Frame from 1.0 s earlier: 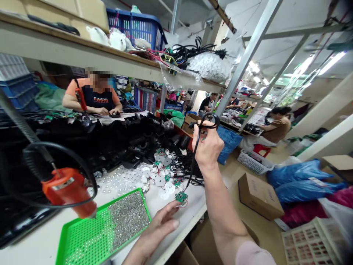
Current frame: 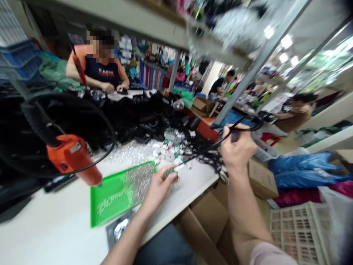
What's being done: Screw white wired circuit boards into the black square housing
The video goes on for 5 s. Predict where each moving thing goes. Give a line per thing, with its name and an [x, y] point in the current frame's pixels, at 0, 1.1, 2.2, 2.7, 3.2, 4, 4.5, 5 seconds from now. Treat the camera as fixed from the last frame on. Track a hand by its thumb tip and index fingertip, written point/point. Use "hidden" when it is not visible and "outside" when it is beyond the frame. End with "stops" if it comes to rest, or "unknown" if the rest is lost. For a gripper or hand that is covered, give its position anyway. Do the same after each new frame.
white wired circuit board with black cord: [171, 174] [179, 172] [185, 192] [157, 202] [128, 235] [123, 234] [123, 235] [126, 232]
black square housing: [120, 228] [120, 228] hidden hidden hidden [128, 232] [127, 232] [127, 229]
left hand: [176, 173]/[177, 168] [183, 179]/[181, 164] unknown
right hand: [227, 129]/[231, 126] [179, 174]/[175, 167] [193, 194]/[184, 191] [154, 218]/[156, 188] [143, 241]/[135, 237] [129, 241]/[124, 239] [128, 246]/[123, 240] [165, 216]/[163, 214]

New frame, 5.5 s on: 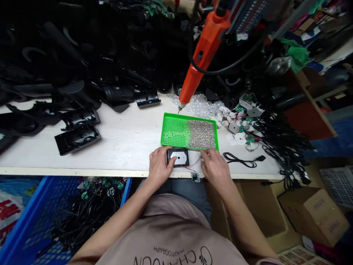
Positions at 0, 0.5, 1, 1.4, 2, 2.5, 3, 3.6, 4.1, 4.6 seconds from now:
white wired circuit board with black cord: [179, 158] [177, 159] [172, 161] [174, 161] [177, 161] stops
orange electric screwdriver: [203, 53] [203, 53] [203, 53] [203, 53] [203, 53] [203, 53] [203, 53] [204, 102] [196, 109] [228, 121]
left hand: [175, 157]/[171, 148] [172, 158]/[172, 147] [167, 162]/[169, 148] [167, 164]/[171, 148] [174, 168]/[172, 151] [179, 163]/[178, 156] stops
right hand: [203, 160]/[199, 152] [182, 160]/[178, 155] [176, 162]/[169, 159] [190, 148]/[187, 142] [196, 155]/[192, 151] [189, 164]/[183, 157] [198, 110]/[228, 79] [191, 113]/[184, 105] [182, 122]/[179, 114] [216, 135]/[200, 114]

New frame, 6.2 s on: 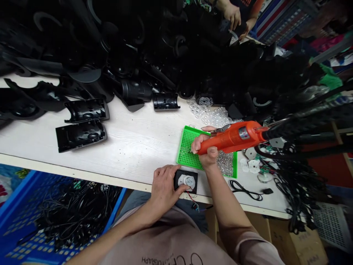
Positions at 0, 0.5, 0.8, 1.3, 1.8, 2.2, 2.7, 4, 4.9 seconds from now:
orange electric screwdriver: [233, 138] [286, 172] [258, 183] [249, 200] [252, 147] [231, 141] [280, 192] [233, 141] [289, 167]
left hand: [188, 185]/[180, 167] [189, 186]/[181, 167] [187, 184]/[181, 167] [185, 184]/[181, 167] [189, 186]/[182, 170] [190, 186]/[182, 170] [190, 186]/[183, 171] [190, 186]/[185, 170] [185, 185]/[184, 177]
right hand: [211, 149]/[203, 133] [263, 193]/[231, 144] [228, 207]/[209, 167] [204, 209]/[195, 190] [226, 163]/[214, 140] [205, 150]/[196, 139] [252, 216]/[225, 160] [207, 152]/[199, 137] [275, 199]/[229, 146]

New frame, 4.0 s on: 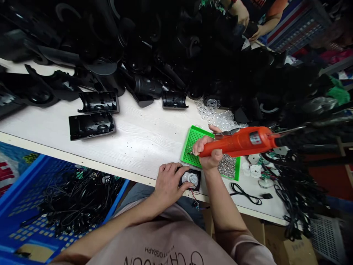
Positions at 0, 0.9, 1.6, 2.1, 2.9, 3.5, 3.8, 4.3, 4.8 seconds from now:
white wired circuit board with black cord: [190, 179] [191, 182] [192, 183] [193, 183] [192, 180] [190, 180] [191, 180] [211, 180] [199, 191]
orange electric screwdriver: [240, 143] [302, 175] [323, 217] [335, 240] [278, 200] [265, 216] [297, 182] [305, 65] [305, 65]
left hand: [193, 183]/[188, 168] [190, 181]/[189, 174] [190, 190]/[192, 188] [191, 195]/[196, 183] [190, 184]/[191, 168] [189, 184]/[190, 168] [190, 189]/[190, 167] [185, 189]/[189, 167] [218, 209]/[213, 190]
right hand: [216, 149]/[208, 135] [286, 194]/[242, 144] [302, 244]/[252, 173] outside/[262, 183] [252, 209]/[232, 169] [224, 208]/[206, 191] [257, 209]/[241, 162] [212, 177]/[207, 171] [245, 199]/[240, 184]

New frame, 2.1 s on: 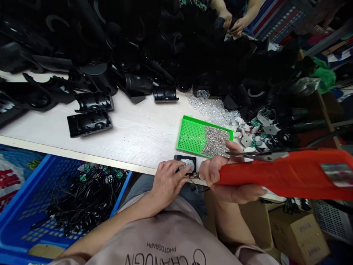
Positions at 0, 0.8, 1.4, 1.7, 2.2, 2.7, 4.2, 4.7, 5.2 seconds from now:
white wired circuit board with black cord: [188, 166] [187, 165] [186, 166] [186, 165] [204, 162] [194, 173] hidden hidden hidden
orange electric screwdriver: [290, 174] [252, 159] [239, 170] [267, 142] [256, 39] stops
left hand: [187, 177]/[190, 166] [186, 169]/[186, 155] [185, 170]/[185, 155] [186, 174]/[185, 153] [182, 175]/[183, 154] [210, 183]/[207, 170] unknown
right hand: [274, 193]/[235, 143] [232, 170]/[217, 143] [212, 178]/[198, 170] [236, 170]/[224, 137] [204, 158]/[201, 155] [239, 178]/[234, 166] [223, 122]/[219, 121] [209, 113]/[212, 100] [231, 131]/[244, 114]

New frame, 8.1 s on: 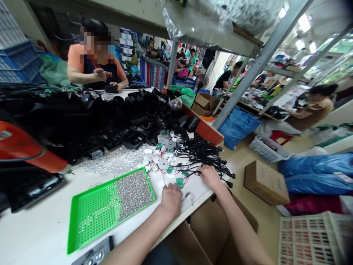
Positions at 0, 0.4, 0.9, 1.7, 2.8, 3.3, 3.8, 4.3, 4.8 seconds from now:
white wired circuit board with black cord: [180, 184] [177, 188] [178, 188] [178, 188] [184, 188] [182, 202] [182, 185] [170, 187] [168, 197]
left hand: [178, 201]/[179, 197] [173, 210]/[176, 205] [166, 211]/[171, 210] [177, 218]/[180, 212] [168, 172]/[175, 176] [177, 164]/[179, 163] [169, 167]/[178, 167] [181, 192]/[177, 191] [177, 198]/[172, 194]
right hand: [202, 174]/[196, 171] [200, 180]/[196, 177] [201, 183]/[197, 183] [193, 179]/[190, 177] [191, 189]/[191, 188] [191, 202]/[185, 197] [191, 171]/[184, 164] [212, 181]/[210, 174] [212, 202]/[211, 199]

